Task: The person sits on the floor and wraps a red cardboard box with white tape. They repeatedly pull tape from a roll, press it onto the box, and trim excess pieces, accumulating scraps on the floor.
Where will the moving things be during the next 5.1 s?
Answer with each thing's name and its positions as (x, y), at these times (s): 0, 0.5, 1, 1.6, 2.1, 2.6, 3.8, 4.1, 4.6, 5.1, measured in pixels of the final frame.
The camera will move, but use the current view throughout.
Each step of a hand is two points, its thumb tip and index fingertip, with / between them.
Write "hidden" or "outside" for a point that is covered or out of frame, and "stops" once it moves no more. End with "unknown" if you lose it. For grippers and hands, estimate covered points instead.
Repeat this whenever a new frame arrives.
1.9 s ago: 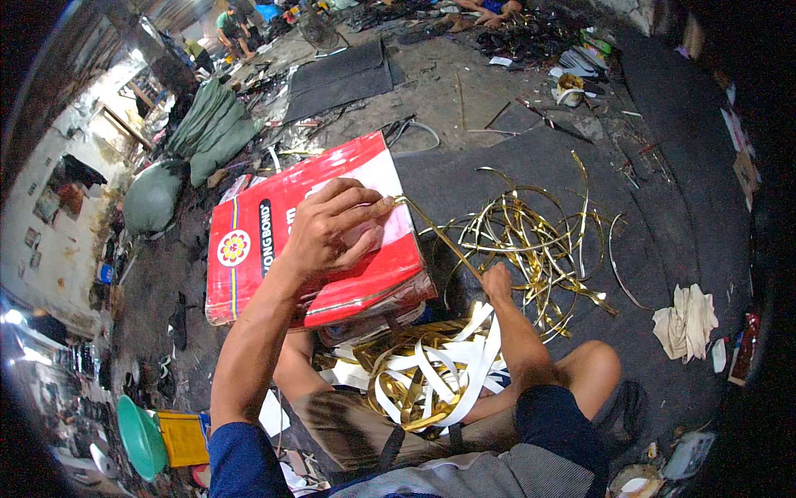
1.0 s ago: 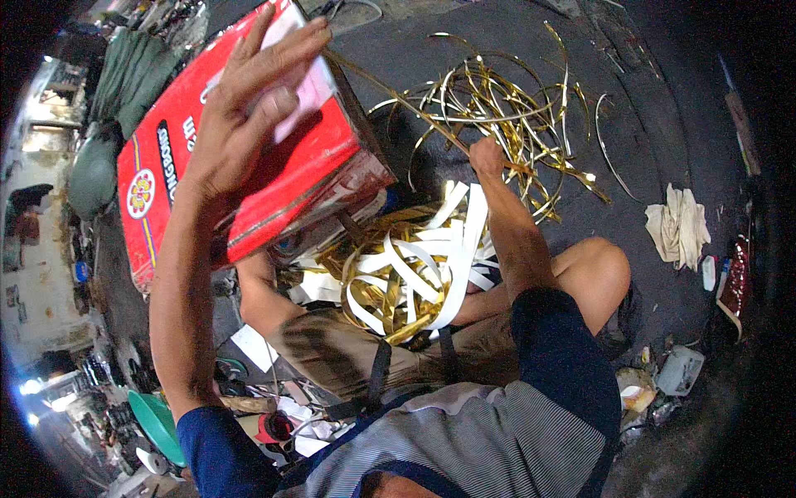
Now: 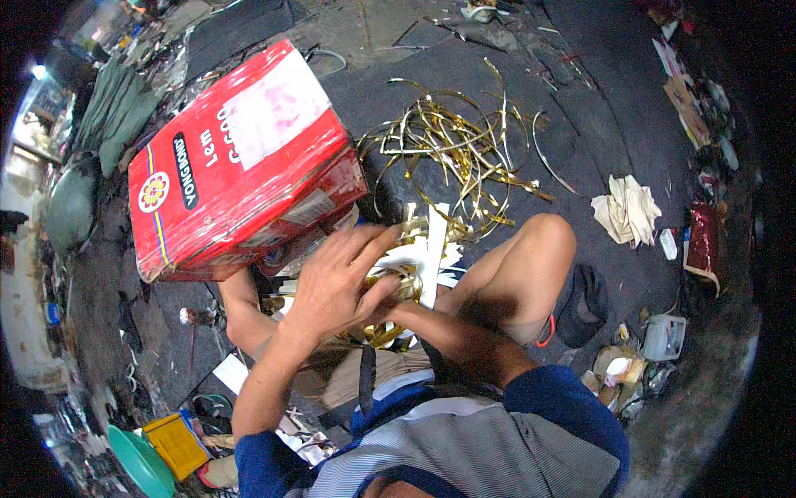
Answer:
gold and white strip: hidden (207, 197) (213, 180) (213, 168) (214, 167) (217, 168) (228, 176) (225, 180) (336, 105) (339, 86)
left hand: (392, 279)/(393, 231) (146, 250)/(141, 250) (304, 111)/(296, 100) (306, 117)/(300, 110) (300, 110)/(292, 113) (313, 102)/(307, 104) (316, 96)/(313, 101) stops
right hand: (342, 295)/(348, 277) (288, 141)/(301, 138) (307, 106)/(312, 90) (319, 107)/(314, 96) (316, 103)/(317, 93) (324, 75)/(342, 87) (324, 66)/(330, 73) (338, 92)/(340, 97) (386, 153)/(388, 156) (368, 40)/(368, 59)

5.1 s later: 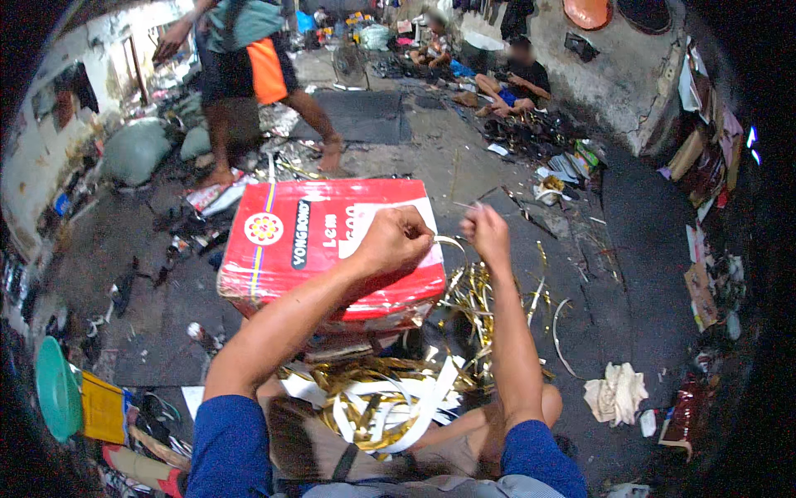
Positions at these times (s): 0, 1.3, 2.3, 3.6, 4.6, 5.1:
gold and white strip: (448, 240) (441, 253) (443, 271) hidden hidden hidden
gold and white strip: hidden hidden hidden (394, 399) (345, 265) (309, 245)
left hand: (430, 238)/(425, 240) (430, 243)/(437, 240) (414, 255)/(435, 242) (391, 404)/(392, 380) (303, 265)/(299, 267) (295, 221)/(298, 177)
right hand: (474, 206)/(466, 220) (441, 241)/(437, 256) (443, 251)/(440, 267) (393, 415)/(402, 390) (391, 272)/(396, 257) (411, 241)/(413, 228)

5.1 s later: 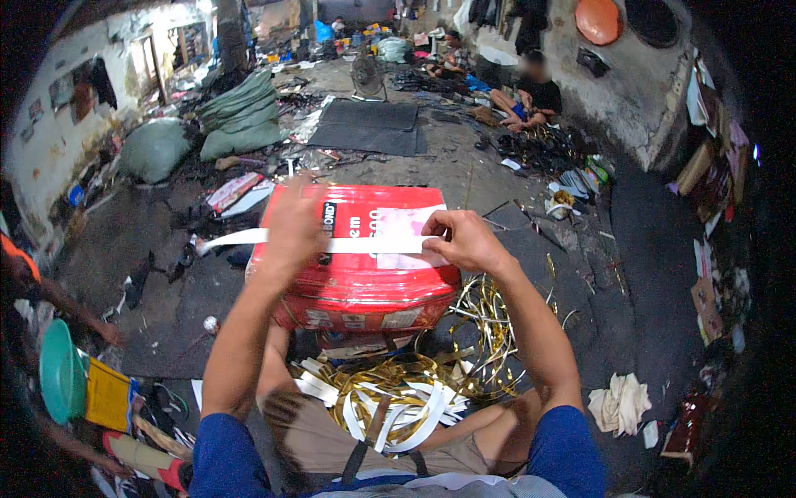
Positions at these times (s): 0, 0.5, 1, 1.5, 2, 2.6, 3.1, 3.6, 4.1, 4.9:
gold and white strip: (333, 245) (335, 252) (331, 247) (331, 250) (350, 253) (350, 257) (341, 258) (345, 257) (437, 286) (436, 300)
left hand: (321, 223)/(326, 183) (434, 252)/(430, 243) (438, 255)/(433, 247) (429, 250)/(424, 247) (451, 248)/(448, 245) (451, 250)/(445, 250) (444, 246)/(438, 247) (441, 245)/(437, 246) (443, 246)/(439, 246) (424, 257)/(439, 250)
right hand: (427, 245)/(429, 234) (444, 252)/(447, 244) (448, 256)/(450, 244) (442, 248)/(450, 236) (460, 236)/(462, 253) (479, 227)/(463, 251) (453, 230)/(448, 241) (441, 288)/(440, 295) (443, 322)/(440, 326) (444, 342)/(444, 344)

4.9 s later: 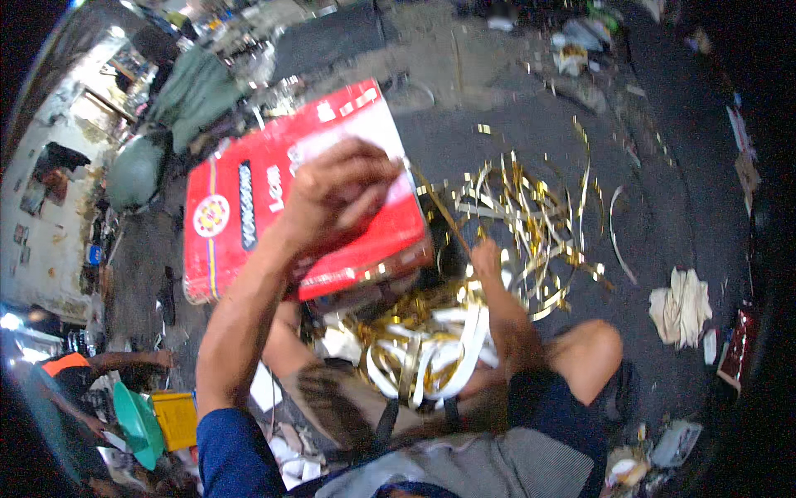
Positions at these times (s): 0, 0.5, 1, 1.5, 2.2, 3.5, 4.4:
gold and white strip: (443, 212) (512, 227) hidden hidden hidden hidden hidden
gold and white strip: hidden hidden (467, 281) (298, 291) (283, 226) (259, 223) (292, 219)
left hand: (376, 186)/(393, 170) (408, 199)/(423, 150) (438, 336)/(461, 291) (222, 313)/(219, 312) (392, 174)/(384, 160) (374, 169)/(367, 168) (413, 158)/(410, 159)
right hand: (476, 247)/(478, 249) (513, 241)/(502, 240) (432, 310)/(434, 301) (404, 279)/(412, 252) (403, 170)/(409, 149) (386, 153)/(417, 146) (402, 95)/(433, 109)

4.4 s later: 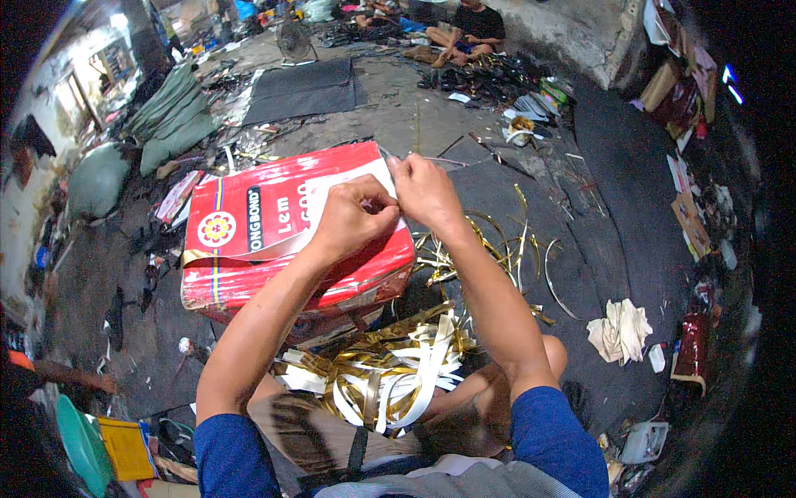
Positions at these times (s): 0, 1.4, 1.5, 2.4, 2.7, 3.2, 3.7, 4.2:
gold and white strip: (284, 248) (401, 244) (398, 248) (398, 255) (391, 257) hidden hidden hidden
left hand: (391, 206)/(389, 207) (388, 208)/(385, 208) (384, 212)/(383, 212) (373, 219)/(387, 210) (384, 236)/(400, 204) (408, 252)/(414, 188) (393, 365)/(391, 317) (203, 327)/(207, 332)
right hand: (387, 157)/(406, 171) (420, 275)/(421, 276) (418, 283)/(419, 283) (423, 296)/(428, 291) (436, 294)/(441, 298) (450, 286)/(451, 286) (386, 351)/(393, 346) (412, 268)/(415, 261)

